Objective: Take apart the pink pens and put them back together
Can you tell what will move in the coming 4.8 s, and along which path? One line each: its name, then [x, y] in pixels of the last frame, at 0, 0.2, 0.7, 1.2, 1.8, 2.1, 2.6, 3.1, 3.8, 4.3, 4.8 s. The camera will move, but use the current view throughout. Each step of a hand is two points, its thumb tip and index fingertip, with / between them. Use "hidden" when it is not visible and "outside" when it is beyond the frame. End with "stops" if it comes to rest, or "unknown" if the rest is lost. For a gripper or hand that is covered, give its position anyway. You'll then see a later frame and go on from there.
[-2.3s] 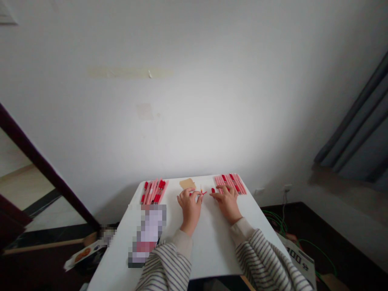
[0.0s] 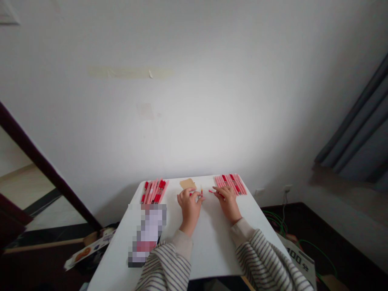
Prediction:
thin red ink refill: [202, 194] [202, 194] [202, 194] [203, 195] [204, 194] [205, 194] [207, 197] [211, 194] [210, 195] [209, 195] [207, 197]
right hand: [215, 193]/[212, 189] [216, 192]/[214, 189] [215, 193]/[212, 191] [212, 199]/[207, 198] [212, 198]/[208, 197] [214, 196]/[210, 191] [213, 195]/[211, 194] stops

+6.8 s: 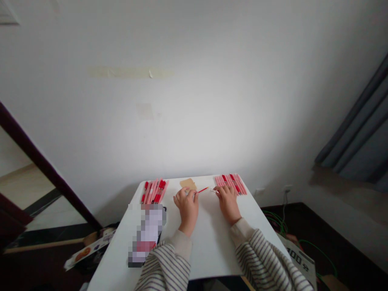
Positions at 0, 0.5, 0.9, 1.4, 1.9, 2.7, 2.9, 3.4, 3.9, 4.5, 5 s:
left hand: [196, 194]/[196, 192] [196, 195]/[197, 194] [196, 196]/[198, 195] [199, 197]/[200, 196] [199, 196]/[200, 195] [194, 198]/[192, 192] [194, 199]/[192, 196] [196, 200]/[194, 200] [195, 195]/[194, 193] stops

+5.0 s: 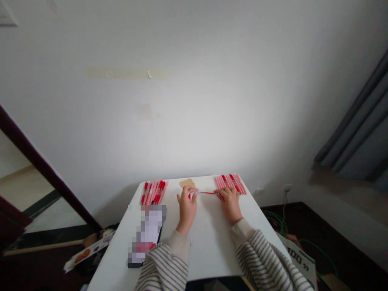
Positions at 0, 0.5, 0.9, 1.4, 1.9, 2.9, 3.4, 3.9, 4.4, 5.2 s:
translucent pink pen barrel: [195, 192] [196, 191] [198, 191] [198, 192] [200, 193] [203, 196] [205, 196] stops

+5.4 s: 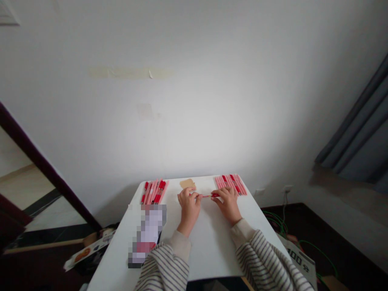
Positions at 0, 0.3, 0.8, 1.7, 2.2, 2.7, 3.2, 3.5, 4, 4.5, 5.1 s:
red pen grip sleeve: hidden hidden hidden [192, 196] [195, 192] [196, 193] [197, 193] [198, 194] [199, 195] [203, 196] [203, 197]
left hand: [201, 196]/[201, 197] [201, 196]/[201, 198] [194, 196]/[193, 193] [191, 198]/[191, 198] [192, 196]/[193, 193] [192, 195]/[194, 193] [193, 196]/[195, 193] [194, 195]/[196, 193] [194, 195]/[197, 194] [198, 196]/[200, 195] [198, 195]/[200, 196]
right hand: [212, 197]/[212, 194] [212, 197]/[211, 195] [218, 192]/[217, 191] [218, 192]/[217, 191] [220, 191]/[219, 190] [220, 191]/[219, 191] [218, 192]/[217, 191] [218, 192]/[216, 191] [218, 192]/[216, 191] [213, 195]/[213, 194] [212, 197]/[210, 196]

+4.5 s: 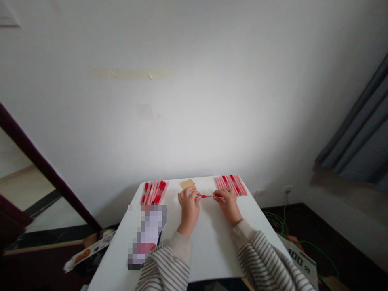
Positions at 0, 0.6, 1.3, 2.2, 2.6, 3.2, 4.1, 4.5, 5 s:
red pen grip sleeve: [203, 196] [203, 197] [204, 194] [207, 190] [206, 191] [204, 195] [203, 197] stops
small silver pen tip cone: hidden hidden hidden [188, 199] [188, 197] [195, 195] stops
left hand: [198, 196]/[200, 195] [198, 196]/[200, 196] [200, 196]/[200, 193] [188, 200]/[188, 192] [187, 199]/[189, 196] [192, 195]/[191, 195] [196, 195]/[195, 197] [197, 196]/[198, 202] [196, 195]/[196, 197]

